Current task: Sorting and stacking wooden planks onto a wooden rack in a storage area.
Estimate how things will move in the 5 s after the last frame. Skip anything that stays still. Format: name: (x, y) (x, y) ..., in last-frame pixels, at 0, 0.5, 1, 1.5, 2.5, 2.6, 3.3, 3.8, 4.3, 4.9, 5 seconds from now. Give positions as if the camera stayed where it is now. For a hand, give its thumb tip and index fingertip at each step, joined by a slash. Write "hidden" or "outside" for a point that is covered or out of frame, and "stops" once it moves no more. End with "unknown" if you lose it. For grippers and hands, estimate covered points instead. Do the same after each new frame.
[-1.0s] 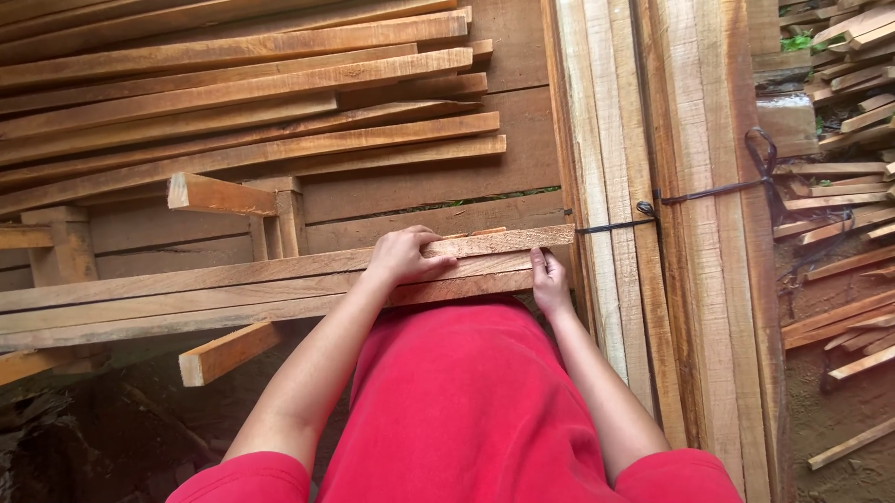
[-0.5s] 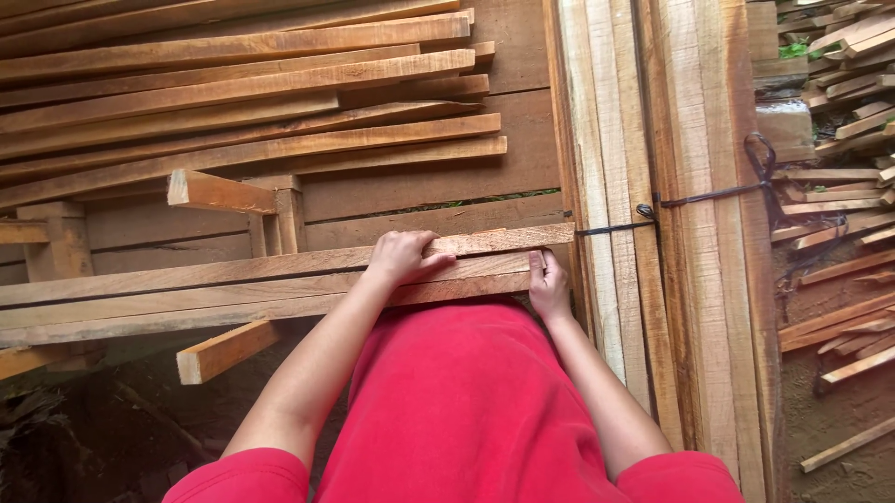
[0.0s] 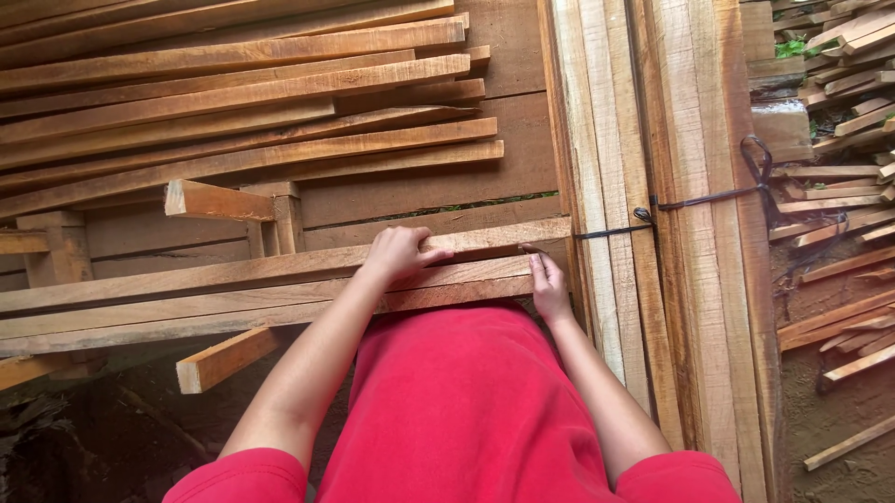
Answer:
right hand: (535, 260)/(522, 253) (521, 262)/(520, 254) (530, 257)/(523, 251) (528, 248)/(530, 253) (541, 248)/(540, 241) (541, 245)/(536, 241) (540, 253)/(533, 245) (535, 250)/(524, 253) (537, 247)/(524, 249) (576, 239)/(556, 221) (578, 240)/(558, 221)

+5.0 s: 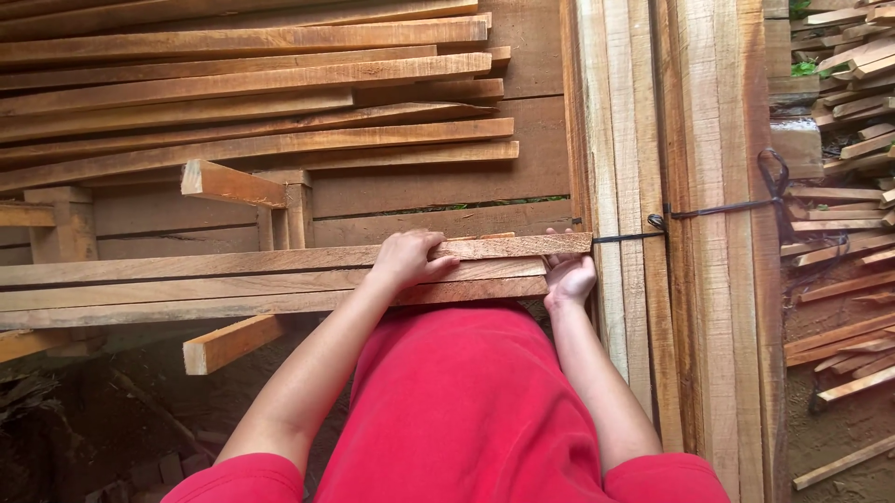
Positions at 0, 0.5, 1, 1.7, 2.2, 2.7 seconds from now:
long light-brown wooden plank: (298, 260) (296, 261) (297, 262) (287, 258) (277, 257) (277, 262)
left hand: (453, 259)/(443, 240) (413, 226)/(395, 233) (401, 256)/(388, 237) (376, 256)/(363, 244) (374, 253)/(363, 245) (368, 249)/(352, 246)
right hand: (588, 250)/(570, 230) (593, 250)/(577, 241) (588, 239)/(573, 229) (566, 242)/(560, 239) (557, 239)/(548, 229) (563, 224)/(533, 221)

